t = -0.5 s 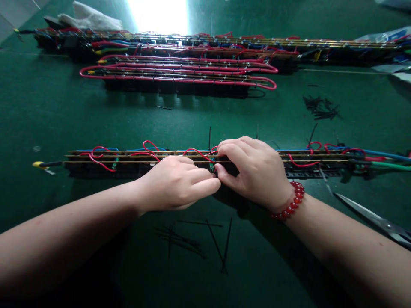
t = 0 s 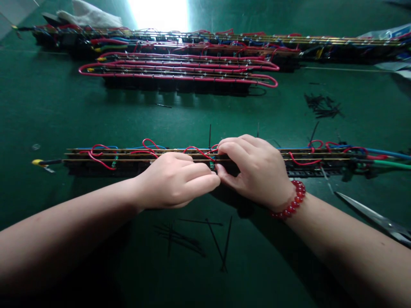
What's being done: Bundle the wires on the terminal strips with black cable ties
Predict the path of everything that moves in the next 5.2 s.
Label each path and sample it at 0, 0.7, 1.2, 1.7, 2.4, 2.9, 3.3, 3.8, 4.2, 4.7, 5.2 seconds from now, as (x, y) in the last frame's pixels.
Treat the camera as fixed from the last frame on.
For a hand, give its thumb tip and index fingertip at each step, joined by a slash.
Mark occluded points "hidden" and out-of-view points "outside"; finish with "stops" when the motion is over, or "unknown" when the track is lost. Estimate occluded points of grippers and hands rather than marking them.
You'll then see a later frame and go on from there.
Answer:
long black terminal strip with brass rails and red wires: (246, 162) (246, 162) (255, 159) (262, 158) (268, 158) stops
black cable tie: (201, 222) (201, 222) (201, 222) (201, 222) (201, 222) (205, 222) (207, 223) (226, 203) (214, 158) (216, 156) (214, 162)
left hand: (210, 181)/(206, 183) (211, 182)/(207, 184) (205, 160)/(205, 154) (201, 159)/(202, 147) (206, 162)/(209, 146) (212, 217)/(232, 220) (218, 218)/(210, 216) (220, 193)/(220, 197) (208, 160)/(206, 162) (208, 162)/(209, 162) (209, 163)/(208, 162)
right hand: (218, 162)/(218, 154) (220, 161)/(219, 154) (226, 161)/(225, 153) (231, 159)/(227, 145) (221, 157)/(220, 150) (222, 155)/(219, 148) (222, 156)/(219, 149) (223, 156)/(220, 148) (232, 154)/(227, 145) (231, 158)/(219, 157) (218, 165)/(215, 161)

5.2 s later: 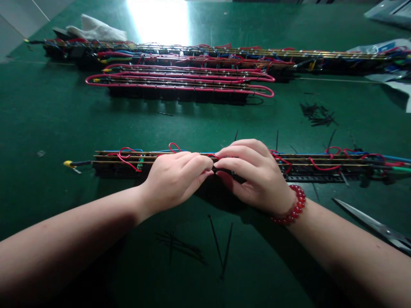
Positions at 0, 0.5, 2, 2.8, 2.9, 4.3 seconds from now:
long black terminal strip with brass rails and red wires: (267, 166) (267, 166) (268, 166) (281, 167) stops
black cable tie: (215, 169) (214, 165) (209, 162) (223, 160) (224, 160) (221, 163)
left hand: (209, 171)/(208, 170) (203, 170)/(210, 164) (204, 161)/(202, 158) (209, 177)/(215, 164) (209, 177)/(215, 164) (203, 169)/(208, 157)
right hand: (218, 172)/(215, 169) (223, 171)/(217, 171) (220, 175)/(219, 175) (231, 163)/(230, 169) (232, 162)/(231, 168) (229, 166)/(224, 169)

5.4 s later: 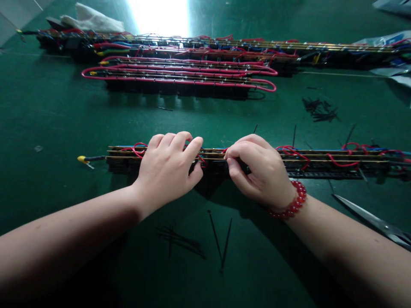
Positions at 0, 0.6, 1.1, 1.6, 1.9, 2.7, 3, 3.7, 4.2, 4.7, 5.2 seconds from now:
long black terminal strip with brass rails and red wires: (284, 162) (284, 160) (283, 160) (287, 162) (291, 163) (291, 163) (292, 163) (292, 163) (292, 163) (291, 164) (292, 160)
black cable tie: (221, 158) (222, 158) (222, 158) (221, 155) (220, 157) (212, 161) (213, 162) (212, 159) (223, 157) (224, 156) (232, 153)
left hand: (197, 159)/(200, 141) (197, 157)/(201, 145) (198, 157)/(202, 148) (203, 163)/(207, 156) (203, 163)/(207, 162) (203, 160)/(203, 161) (202, 159)/(203, 161) (202, 159)/(204, 156) (200, 156)/(197, 140) (201, 155)/(199, 146) (195, 152)/(198, 141)
right hand: (229, 160)/(225, 163) (230, 160)/(227, 163) (231, 159)/(229, 163) (231, 154)/(227, 159) (226, 158)/(221, 160) (218, 170)/(218, 165) (217, 172)/(219, 166) (221, 169)/(220, 165) (231, 162)/(231, 161) (235, 159)/(235, 158) (239, 159)/(241, 161)

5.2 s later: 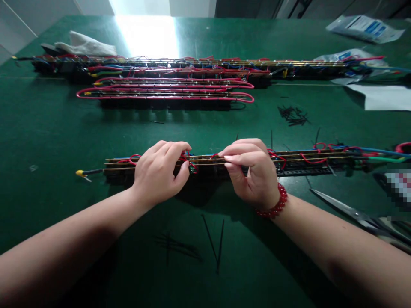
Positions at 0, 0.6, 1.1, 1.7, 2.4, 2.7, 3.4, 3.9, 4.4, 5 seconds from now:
black cable tie: (216, 160) (202, 164) (199, 165) (198, 164) (197, 159) (199, 157) (200, 160) stops
right hand: (223, 164)/(224, 166) (210, 171)/(209, 172) (206, 171)/(203, 170) (206, 170)/(202, 170) (204, 162)/(201, 159) (205, 160)/(203, 158) (209, 163)/(206, 162) stops

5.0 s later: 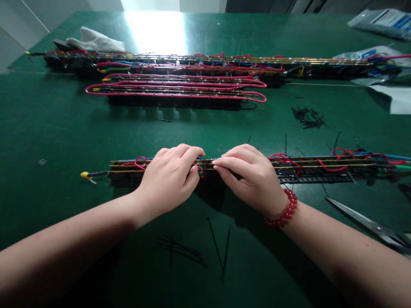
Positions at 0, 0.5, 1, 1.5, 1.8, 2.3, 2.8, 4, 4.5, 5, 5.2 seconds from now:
black cable tie: (208, 163) (205, 164) (204, 164) (204, 164) (204, 161) (204, 157) (204, 155) (207, 154) stops
left hand: (194, 164)/(201, 156) (194, 165)/(203, 156) (192, 155)/(194, 140) (197, 153)/(198, 140) (197, 156)/(202, 146) (196, 155)/(200, 152) (197, 158)/(203, 151) (196, 161)/(207, 154) stops
right hand: (216, 167)/(213, 166) (214, 166)/(211, 164) (215, 167)/(212, 166) (212, 167)/(208, 168) (210, 165)/(207, 164) (210, 159)/(207, 159) (210, 156)/(207, 155) (212, 155)/(210, 159) stops

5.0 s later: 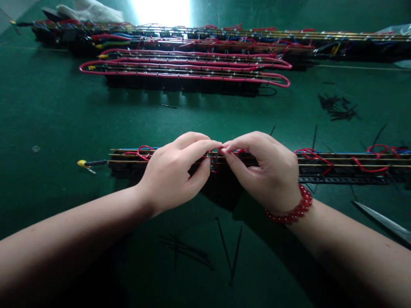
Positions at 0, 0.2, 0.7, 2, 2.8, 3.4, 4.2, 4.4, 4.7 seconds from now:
left hand: (207, 157)/(221, 147) (206, 156)/(222, 148) (207, 156)/(223, 149) (206, 159)/(220, 146) (203, 150)/(204, 150) (205, 154)/(208, 150) (207, 157)/(218, 154) stops

